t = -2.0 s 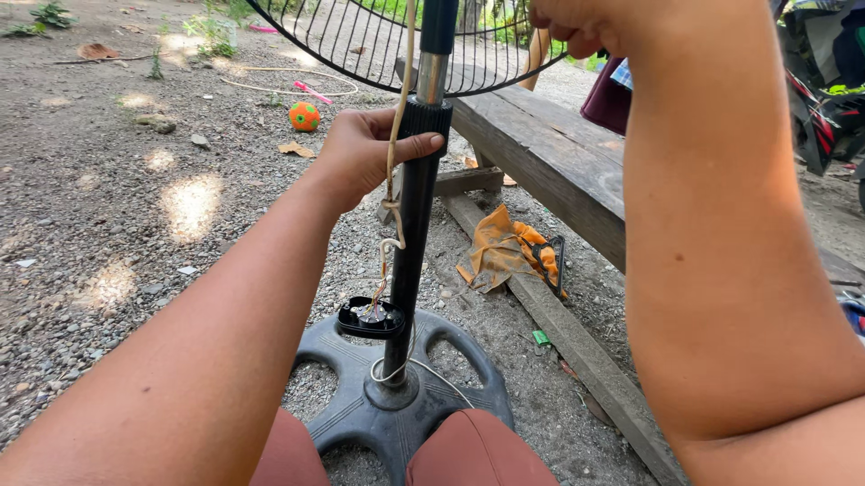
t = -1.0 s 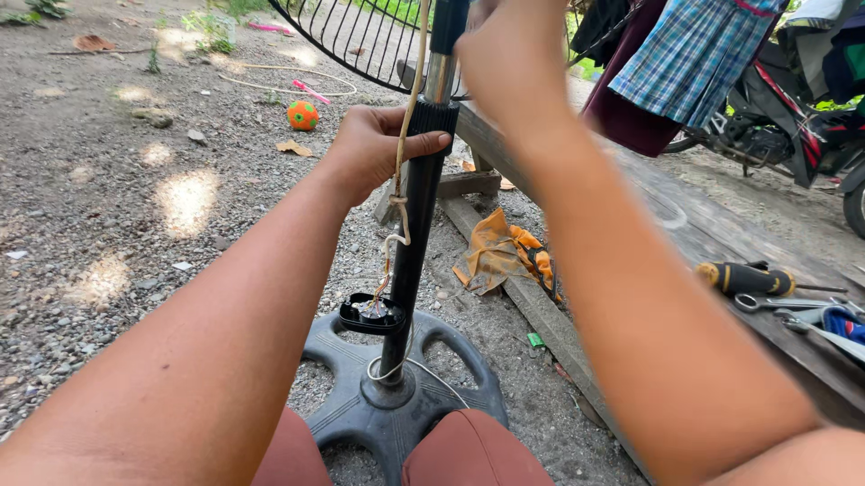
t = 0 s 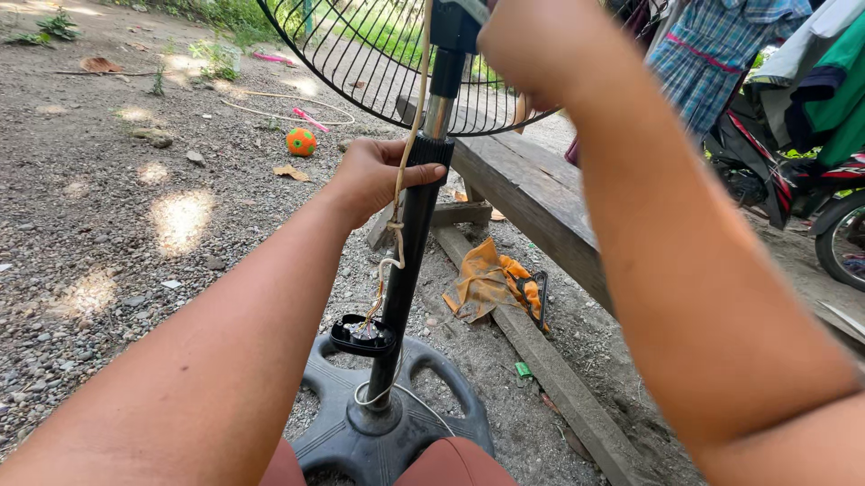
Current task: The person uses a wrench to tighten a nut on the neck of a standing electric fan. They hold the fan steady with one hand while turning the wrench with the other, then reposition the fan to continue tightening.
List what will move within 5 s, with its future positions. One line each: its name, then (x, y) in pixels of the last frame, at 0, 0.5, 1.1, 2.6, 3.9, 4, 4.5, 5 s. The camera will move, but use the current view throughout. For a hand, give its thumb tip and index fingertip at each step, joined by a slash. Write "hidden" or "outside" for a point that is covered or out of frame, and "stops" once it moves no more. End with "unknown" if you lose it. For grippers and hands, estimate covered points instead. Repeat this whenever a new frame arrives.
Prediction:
silver combination wrench: (476, 11) (479, 18) outside (484, 14) (488, 21) (490, 14) (459, 54) (470, 115)
left hand: (438, 173)/(435, 157) (437, 172)/(434, 156) (438, 172)/(435, 157) (462, 158)/(447, 146) (460, 168)/(443, 144) (461, 168)/(443, 143) (467, 167)/(451, 144) outside
right hand: (530, 74)/(527, 60) (499, 55)/(495, 54) (527, 3)/(524, 12) (499, 23)/(515, 28) (508, 35)/(497, 50) (510, 12)/(503, 29) (460, 88)/(460, 73) (480, 138)/(487, 114)

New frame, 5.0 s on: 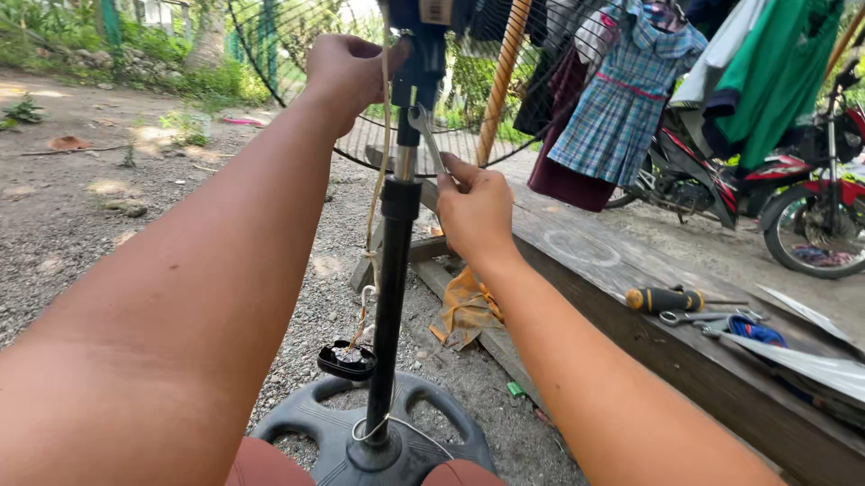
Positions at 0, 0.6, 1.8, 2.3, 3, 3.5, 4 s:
black standing electric fan: (400, 198) (403, 199) (384, 198) (402, 200) (413, 111) (386, 61) (460, 37)
silver combination wrench: (435, 155) (450, 142) (468, 129) (435, 127) (480, 226) (570, 215) outside
left hand: (399, 51)/(385, 61) (399, 54)/(402, 47) (392, 100)/(377, 104) (420, 146)/(384, 125) (448, 86)/(426, 64) (407, 32)/(398, 41) outside
right hand: (445, 174)/(449, 153) (453, 160)/(452, 137) (470, 148)/(456, 154) (439, 129)/(436, 152) (482, 241)/(471, 268) (597, 253)/(596, 297) outside

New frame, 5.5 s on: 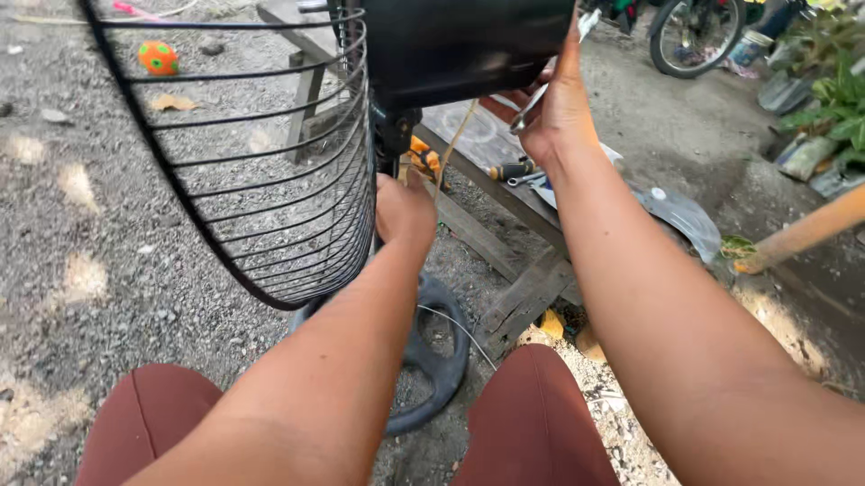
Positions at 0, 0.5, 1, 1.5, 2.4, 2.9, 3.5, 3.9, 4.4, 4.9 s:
black standing electric fan: (392, 192) (404, 212) (388, 208) (388, 199) (385, 212) (370, 206) (346, 213) (371, 197) (376, 197) (366, 202)
silver combination wrench: (543, 89) (504, 193) (436, 160) (415, 145) (398, 160) (410, 195) (428, 130) (441, 120) (432, 123) (384, 148)
left hand: (411, 173)/(383, 181) (413, 226)/(389, 194) (392, 255)/(378, 237) (396, 221)/(378, 174) (397, 220)/(391, 184) (321, 250)/(315, 256) (222, 122)/(289, 142) (316, 176)/(333, 140) (323, 172)/(340, 142) (329, 172)/(347, 143)
right hand: (580, 25)/(511, 45) (504, 200)/(470, 230) (434, 164)/(425, 178) (414, 156)/(407, 170) (389, 169)/(380, 185) (410, 191)/(404, 210) (435, 139)/(437, 145) (451, 125)/(462, 131) (437, 126)/(450, 133) (380, 152)/(371, 183)

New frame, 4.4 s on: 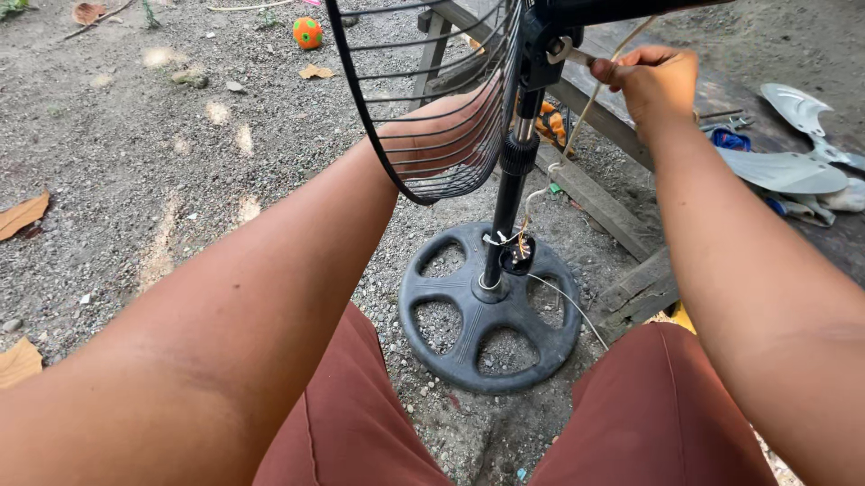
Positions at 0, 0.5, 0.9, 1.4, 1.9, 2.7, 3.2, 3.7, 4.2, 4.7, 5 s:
silver combination wrench: (592, 61) (534, 94) (571, 92) (602, 80) (596, 68) (543, 105) (573, 78) (585, 55) (540, 88) (566, 92) (576, 71)
left hand: (459, 124)/(482, 88) (472, 122)/(497, 85) (468, 107)/(494, 69) (502, 31)/(533, 32) (502, 33)/(529, 51) (493, 28)/(530, 55) (503, 31)/(535, 44) (495, 29)/(522, 37) (493, 35)/(522, 50) (493, 28)/(520, 40) (496, 25)/(511, 32)
right hand: (598, 65)/(616, 72) (528, 98)/(514, 135) (583, 99)/(579, 114) (610, 86)/(610, 91) (604, 74)/(603, 76) (537, 117)/(533, 137) (577, 83)/(572, 102) (603, 62)/(601, 69) (545, 107)/(544, 120) (568, 104)/(565, 128) (584, 76)/(584, 91)

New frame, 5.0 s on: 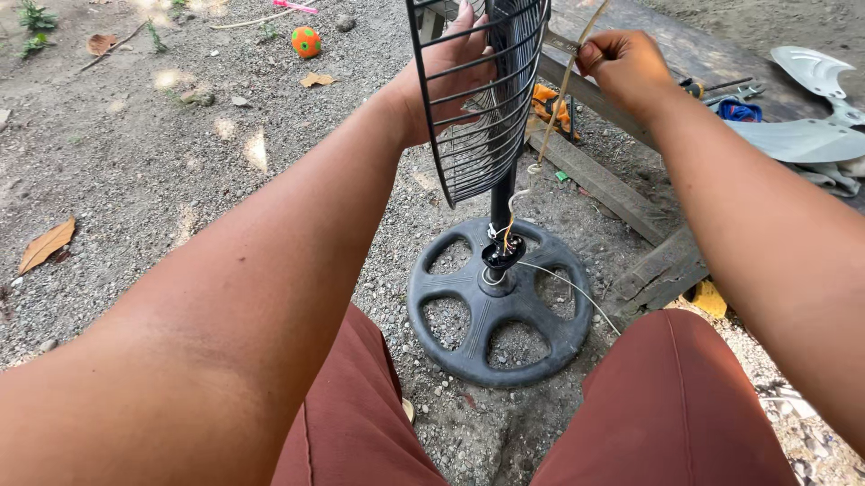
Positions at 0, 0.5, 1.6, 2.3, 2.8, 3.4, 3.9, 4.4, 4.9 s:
left hand: (467, 8)/(490, 14) (471, 9)/(498, 20) (466, 11)/(485, 19) (474, 12)/(501, 24) (471, 17)/(493, 28) (468, 23)/(497, 35) outside/(518, 14) outside/(518, 22) outside/(517, 15)
right hand: (579, 50)/(581, 66) (561, 59)/(559, 75) (568, 53)/(571, 72) (549, 114)/(550, 114) (577, 62)/(574, 79) (533, 100)/(535, 114) (547, 109)/(553, 127) (574, 58)/(575, 81) (566, 71)/(566, 89)

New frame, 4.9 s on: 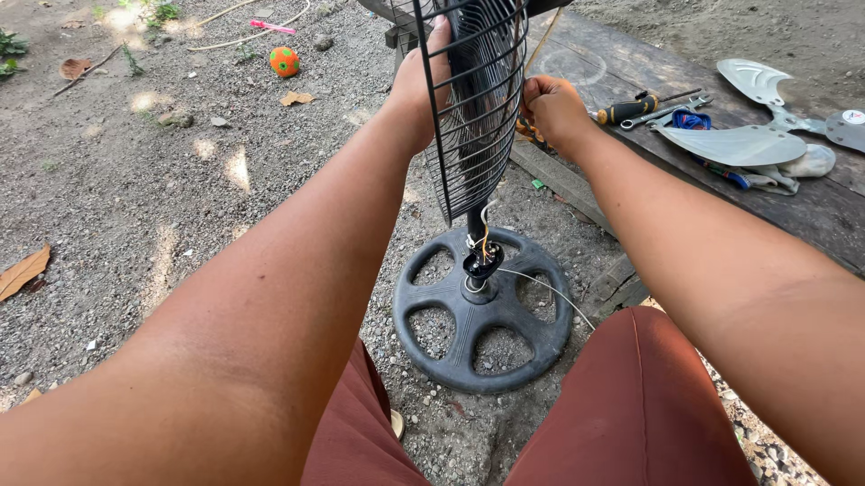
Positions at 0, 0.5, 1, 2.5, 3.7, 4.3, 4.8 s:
left hand: (437, 20)/(474, 45) (440, 17)/(465, 42) (446, 27)/(468, 61) (442, 24)/(464, 65) (442, 22)/(448, 67) stops
right hand: (523, 91)/(524, 107) (520, 90)/(520, 114) (521, 83)/(517, 93) (471, 105)/(468, 118) (541, 50)/(539, 61) (478, 96)/(467, 109) (536, 74)/(534, 85)

